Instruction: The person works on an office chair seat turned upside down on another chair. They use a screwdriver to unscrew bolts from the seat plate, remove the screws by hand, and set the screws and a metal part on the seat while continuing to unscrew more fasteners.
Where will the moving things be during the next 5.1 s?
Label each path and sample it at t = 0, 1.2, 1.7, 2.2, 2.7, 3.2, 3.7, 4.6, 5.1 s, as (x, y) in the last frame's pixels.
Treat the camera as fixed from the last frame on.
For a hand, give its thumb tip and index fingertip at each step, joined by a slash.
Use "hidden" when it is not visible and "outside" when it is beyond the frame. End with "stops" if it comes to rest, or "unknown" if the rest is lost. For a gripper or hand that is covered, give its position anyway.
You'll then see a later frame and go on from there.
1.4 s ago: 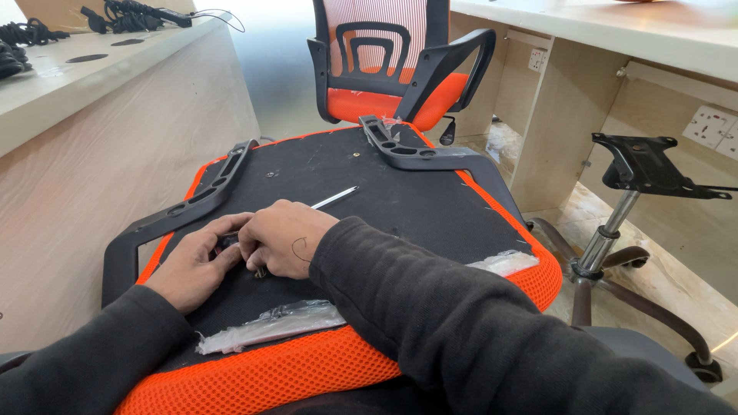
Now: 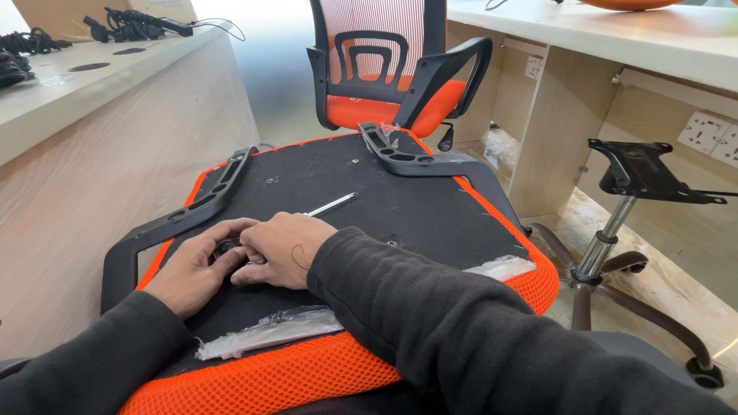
red and black screwdriver: (311, 212) (249, 236) (245, 236) (278, 223) (257, 174) (218, 176) (211, 182) (202, 185) (208, 185)
left hand: (246, 251)/(256, 226) (242, 253)/(243, 220) (241, 252)/(244, 220) (233, 246)/(236, 213) (228, 234)/(230, 216) (243, 273)/(249, 260) (248, 261)/(251, 254) (250, 261)/(260, 257) (248, 260)/(258, 255)
right hand: (243, 283)/(269, 265) (264, 258)/(262, 237) (237, 257)/(270, 249) (295, 226)/(289, 204) (269, 202)/(263, 201) (224, 204)/(216, 202) (219, 217)/(223, 212) (216, 218)/(210, 214) (219, 222)/(221, 218)

